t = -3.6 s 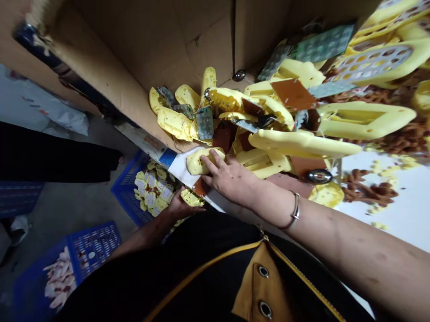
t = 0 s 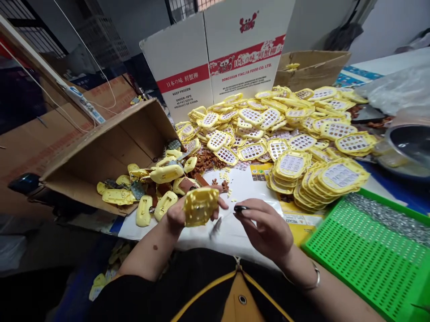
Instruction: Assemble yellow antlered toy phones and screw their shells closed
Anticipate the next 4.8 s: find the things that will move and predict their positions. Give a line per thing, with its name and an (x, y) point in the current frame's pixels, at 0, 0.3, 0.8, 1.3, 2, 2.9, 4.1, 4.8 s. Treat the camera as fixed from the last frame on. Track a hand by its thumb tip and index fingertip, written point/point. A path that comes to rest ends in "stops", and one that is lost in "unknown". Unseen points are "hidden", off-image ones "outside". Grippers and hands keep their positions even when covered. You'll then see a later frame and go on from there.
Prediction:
yellow toy phone back shell: (201, 206) (211, 206) (214, 205) (217, 209) (217, 212) (215, 208) (224, 229) (223, 225)
green and brown circuit board with speaker: (216, 228) (228, 214) (235, 227) hidden hidden (232, 230) (240, 206) (227, 209)
left hand: (183, 223)/(220, 193) (205, 200)/(220, 195) (213, 197)/(225, 197) (214, 198)/(225, 198) (216, 202)/(232, 204) (223, 194)/(221, 195) (230, 220)/(232, 210) (229, 214)/(232, 212)
right hand: (241, 215)/(241, 213) (234, 205)/(229, 198) (231, 199)/(227, 192) (228, 202)/(225, 198) (227, 203)/(225, 200) (234, 240)/(231, 208) (240, 213)/(240, 202) (231, 208)/(223, 204)

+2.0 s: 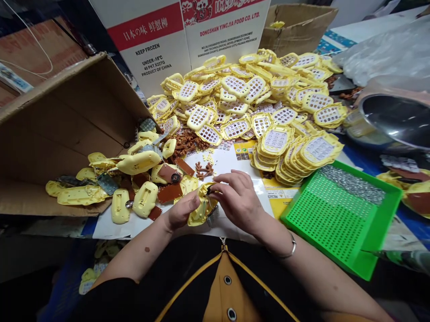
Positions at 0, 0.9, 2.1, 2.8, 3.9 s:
yellow toy phone back shell: (202, 205) (199, 198) (210, 217) (209, 214) (205, 202)
green and brown circuit board with speaker: hidden (219, 218) (226, 193) (213, 198) (211, 202)
left hand: (200, 195)/(217, 192) (207, 183)/(206, 182) (216, 207)/(217, 196) (215, 202)/(217, 198) (206, 196)/(207, 183)
right hand: (213, 192)/(210, 190) (222, 228)/(216, 194) (226, 201)/(226, 188) (217, 197)/(208, 193) (211, 196)/(216, 198)

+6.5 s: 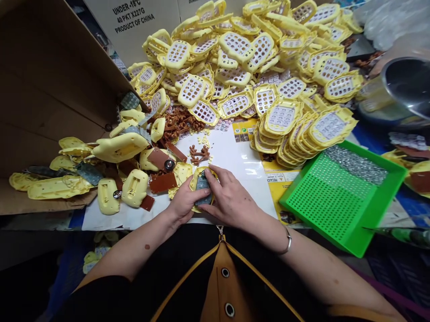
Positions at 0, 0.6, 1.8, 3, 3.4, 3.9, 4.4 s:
yellow toy phone back shell: (202, 189) (202, 188) (319, 199) (324, 192) stops
green and brown circuit board with speaker: (204, 190) (203, 188) (318, 199) (324, 193) stops
electric screwdriver: (410, 236) (410, 236) hidden outside hidden hidden outside
left hand: (213, 189)/(208, 175) (211, 188)/(209, 174) (342, 209)/(330, 191) (354, 199)/(331, 183) (350, 200)/(331, 182) (350, 201)/(333, 182) (354, 202)/(337, 183)
right hand: (198, 205)/(202, 171) (209, 189)/(203, 167) outside outside outside outside unknown

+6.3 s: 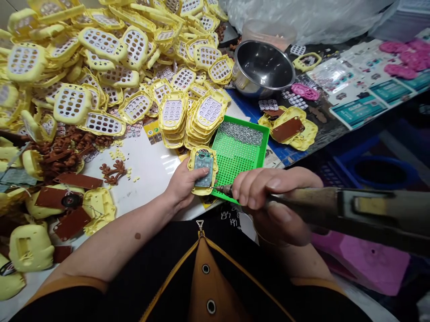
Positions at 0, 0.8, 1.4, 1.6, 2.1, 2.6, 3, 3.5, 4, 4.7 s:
yellow toy phone back shell: (202, 170) (203, 170) (194, 176) (163, 194) (105, 228) (107, 236) (125, 235) (124, 237) (128, 241) (115, 231)
green and brown circuit board with speaker: (203, 171) (204, 171) (194, 177) (164, 196) (106, 230) (107, 238) (125, 237) (125, 238) (129, 241) (115, 232)
electric screwdriver: (339, 213) (336, 211) (297, 212) (283, 212) (248, 213) stops
brown plastic antlers: (114, 174) (114, 174) (114, 174) (114, 174) (114, 174) (115, 186) (126, 203) (128, 206) (129, 212) (117, 201)
left hand: (214, 170)/(208, 161) (214, 170)/(209, 161) (203, 178)/(198, 164) (170, 196)/(167, 178) (110, 229)/(112, 211) (109, 238)/(116, 218) (128, 237)/(132, 216) (126, 240)/(132, 220) (133, 242)/(138, 223) (119, 233)/(126, 214)
right hand: (268, 212)/(274, 191) (247, 206)/(253, 200) unknown

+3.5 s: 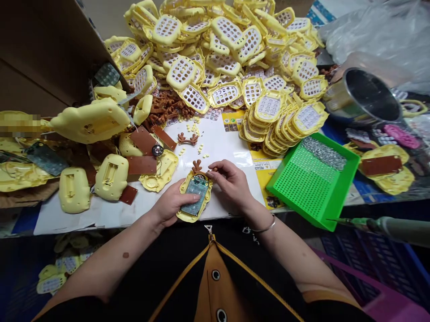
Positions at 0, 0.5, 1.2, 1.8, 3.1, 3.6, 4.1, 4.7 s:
yellow toy phone back shell: (194, 196) (195, 201) (187, 187) (193, 173) (194, 172) (209, 170) (209, 183) (213, 184)
green and brown circuit board with speaker: (195, 197) (196, 202) (187, 188) (193, 174) (198, 170) hidden hidden hidden
brown plastic antlers: (201, 170) (205, 175) (195, 161) (201, 142) (196, 138) (214, 148) (196, 161) (213, 170)
yellow toy phone keypad shell: (268, 106) (268, 106) (266, 105) (213, 154) (205, 171) (207, 172) (205, 182) (207, 178)
left hand: (203, 198)/(201, 185) (204, 203)/(204, 190) (197, 189)/(196, 176) (201, 176)/(202, 167) (200, 152)/(193, 140) (213, 164)/(211, 147) (210, 175)/(200, 164) (218, 181)/(213, 171)
right hand: (208, 173)/(208, 170) (199, 177)/(202, 175) (244, 128)/(244, 129) (225, 183)/(218, 179) (204, 192)/(200, 169) (199, 197)/(202, 174) (209, 199)/(201, 186) (216, 189)/(210, 182)

